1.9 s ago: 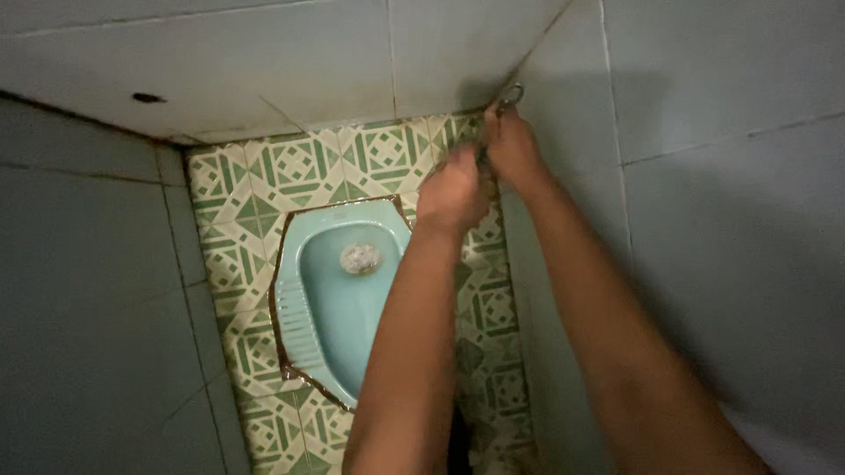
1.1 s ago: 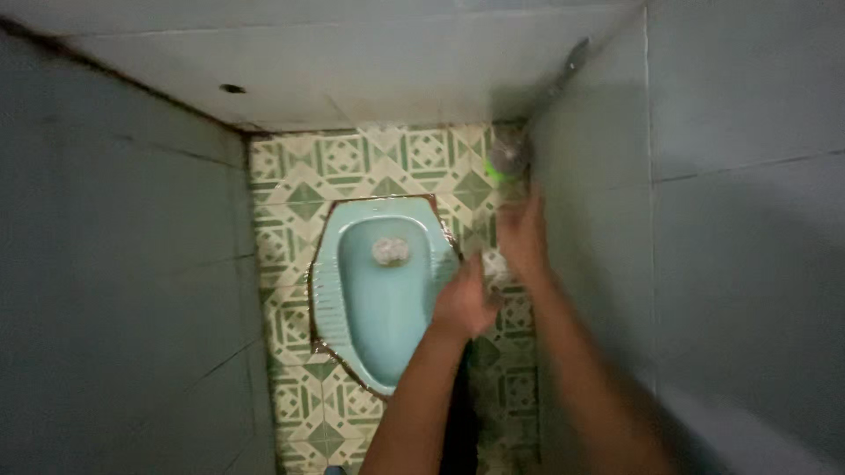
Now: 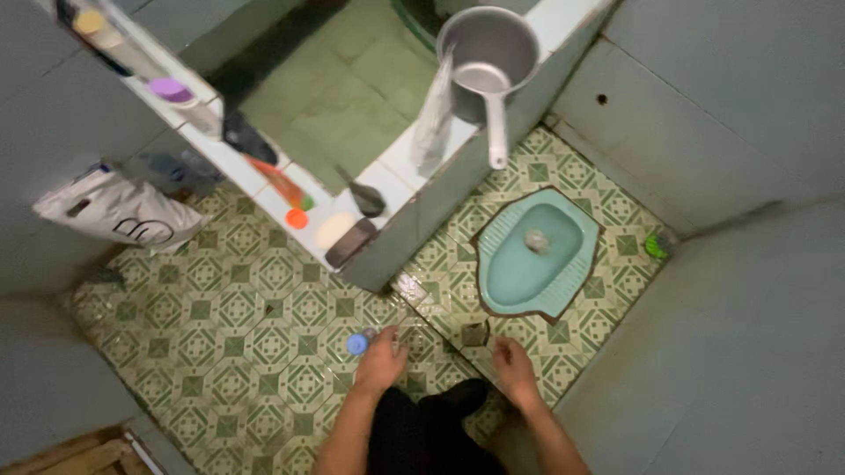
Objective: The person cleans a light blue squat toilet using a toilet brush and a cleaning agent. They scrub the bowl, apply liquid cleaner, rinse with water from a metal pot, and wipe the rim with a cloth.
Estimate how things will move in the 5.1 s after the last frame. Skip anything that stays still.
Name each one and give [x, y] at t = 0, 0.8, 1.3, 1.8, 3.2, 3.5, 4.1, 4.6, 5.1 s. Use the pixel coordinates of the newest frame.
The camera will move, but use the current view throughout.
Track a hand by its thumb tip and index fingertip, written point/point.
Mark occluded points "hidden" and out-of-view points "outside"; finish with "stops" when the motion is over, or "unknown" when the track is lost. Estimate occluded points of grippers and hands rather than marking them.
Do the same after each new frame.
blue cleaner bottle with orange label: [362, 342] [362, 342] [362, 342] [381, 367] [341, 457] [337, 463] [381, 454] [446, 436] [493, 421]
left hand: [404, 348]/[395, 328] [279, 446]/[275, 423] [285, 455]/[281, 438] [345, 416]/[339, 408] outside/[304, 441] outside/[297, 442] [371, 469]/[359, 429] [454, 424]/[441, 400] [505, 391]/[496, 387]
right hand: [495, 348]/[498, 338] [387, 417]/[395, 408] [385, 437]/[391, 412] [375, 388]/[381, 355] [311, 474]/[321, 438] outside/[321, 442] [352, 467]/[375, 425] [429, 426]/[452, 406] [497, 398]/[512, 384]

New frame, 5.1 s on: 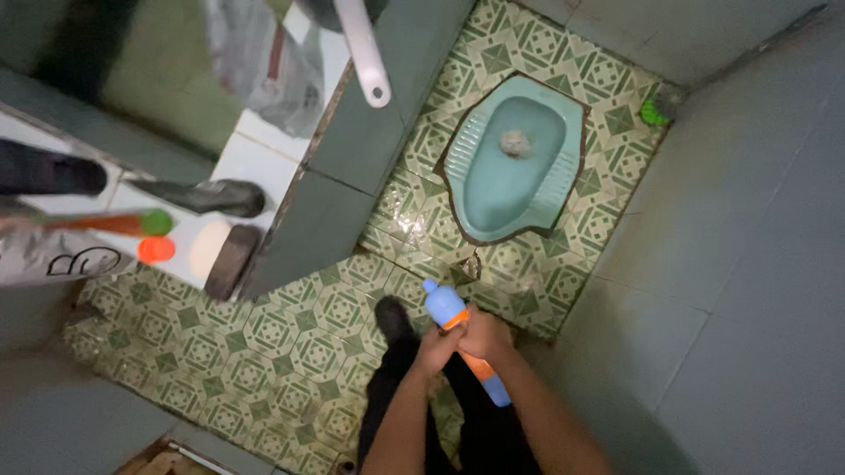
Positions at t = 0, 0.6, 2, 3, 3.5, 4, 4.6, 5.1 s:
blue cleaner bottle with orange label: [467, 343] [518, 204] [555, 334] [504, 198] [486, 255] [496, 229] [438, 267] [326, 354]
left hand: [462, 323]/[458, 317] [496, 201]/[502, 207] [553, 327]/[542, 311] [493, 209]/[485, 194] [477, 265]/[472, 250] [485, 249]/[478, 229] [455, 305]/[433, 250] [349, 357]/[329, 329]
right hand: [452, 335]/[468, 315] [501, 192]/[525, 191] [543, 312]/[542, 322] [490, 181]/[515, 180] [473, 241]/[492, 231] [478, 211]/[501, 208] [431, 273]/[454, 247] [334, 369]/[338, 323]

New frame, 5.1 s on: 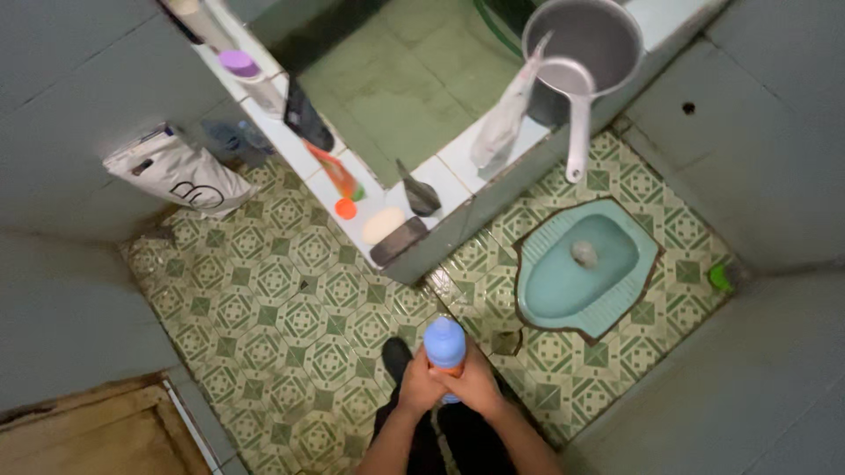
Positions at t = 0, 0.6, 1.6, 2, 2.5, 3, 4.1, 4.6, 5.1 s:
blue cleaner bottle with orange label: [446, 356] [342, 303] [324, 296] [328, 308] [336, 306] [337, 316] [335, 350] [343, 350] [334, 369]
orange bottle cap: [346, 208] [346, 208] [350, 263] [316, 289] [314, 296] [327, 306] hidden hidden [337, 363]
left hand: [461, 369]/[444, 338] [346, 317]/[315, 302] [298, 318]/[277, 297] [300, 325]/[278, 307] [307, 333]/[280, 297] [306, 342]/[290, 309] [303, 379]/[301, 338] [317, 383]/[309, 351] [317, 388]/[303, 355]
right hand: [435, 373]/[453, 337] [356, 285]/[367, 279] [319, 278]/[320, 254] [277, 305]/[278, 281] [283, 314]/[271, 286] [286, 309]/[318, 302] [313, 353]/[300, 332] [328, 325]/[341, 314] [297, 401]/[314, 345]

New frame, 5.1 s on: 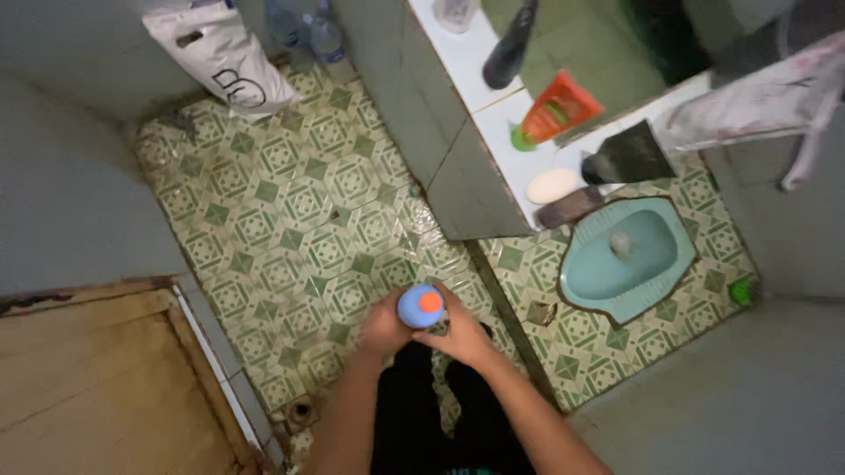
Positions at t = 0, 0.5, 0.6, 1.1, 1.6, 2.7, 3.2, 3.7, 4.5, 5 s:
blue cleaner bottle with orange label: [419, 307] [409, 288] [413, 280] [423, 261] [426, 251] [405, 215] stops
orange bottle cap: [430, 302] [405, 280] [410, 274] [420, 258] [425, 251] [407, 216] stops
dark hand scrub brush: [570, 207] [570, 207] [570, 207] [570, 207] [570, 207] [570, 207] [585, 174] [612, 236] [615, 440] [619, 415]
left hand: [424, 325]/[410, 288] [412, 305]/[399, 276] [412, 298]/[404, 268] [432, 283]/[419, 253] [437, 269]/[419, 245] [458, 290]/[435, 262] [528, 238]/[512, 195] [532, 265]/[523, 225] [536, 342]/[545, 316] [596, 361]/[598, 339]
right hand: [416, 336]/[436, 281] [405, 303]/[423, 272] [410, 297]/[428, 269] [424, 274]/[435, 254] [429, 265]/[438, 246] [502, 276]/[504, 268] [605, 206]/[596, 159] [614, 249]/[646, 224] [628, 447]/[644, 441] [622, 412]/[630, 413]

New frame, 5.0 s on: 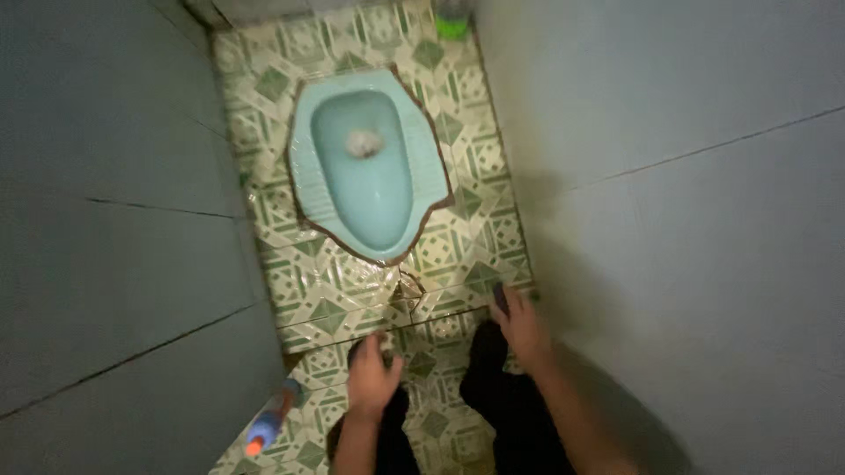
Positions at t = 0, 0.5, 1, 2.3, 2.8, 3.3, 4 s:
dark hand scrub brush: [503, 302] [489, 159] [447, 167] [483, 139] [425, 242] [432, 233] [429, 211]
left hand: [396, 355]/[377, 332] [412, 200]/[405, 184] [412, 190]/[407, 177] [409, 193]/[404, 181] [409, 189]/[405, 177] [410, 191]/[406, 179] [400, 189]/[395, 179]
right hand: [493, 310]/[506, 286] [478, 167]/[483, 157] [443, 186]/[445, 168] [475, 165]/[476, 144] [420, 241]/[431, 243] [434, 238]/[438, 237] [426, 216]/[434, 216]

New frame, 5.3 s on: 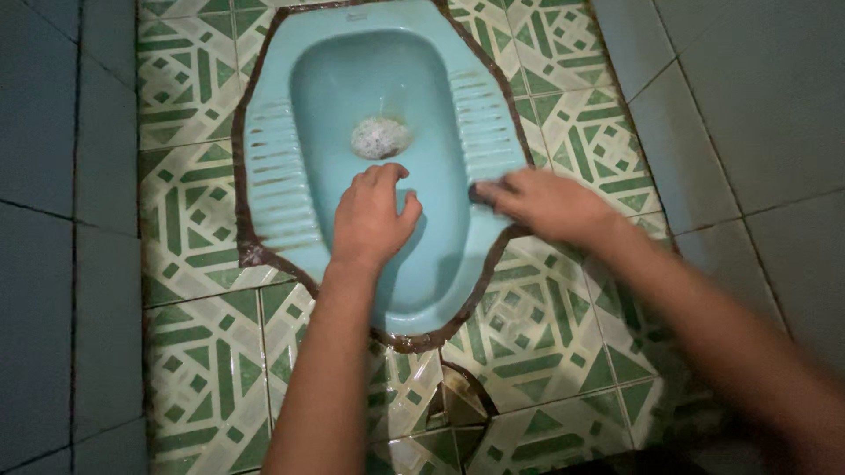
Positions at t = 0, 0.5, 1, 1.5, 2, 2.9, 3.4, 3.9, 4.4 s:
dark hand scrub brush: [486, 195] [479, 205] [453, 76] [459, 133] [488, 161] [459, 98] [469, 179] [496, 74] [500, 134]
left hand: [410, 195]/[399, 175] [400, 183]/[390, 162] [397, 176]/[384, 155] [390, 168]/[378, 152] [394, 165]/[381, 147] [399, 165]/[386, 145] [402, 165]/[388, 144] [412, 168]/[398, 146] [413, 169]/[399, 147]
right hand: [510, 209]/[480, 186] [478, 196]/[504, 218] [456, 97]/[445, 74] [468, 153]/[455, 134] [495, 172]/[483, 151] [464, 121]/[454, 100] [478, 194]/[466, 172] [494, 90]/[495, 70] [505, 151]/[501, 132]

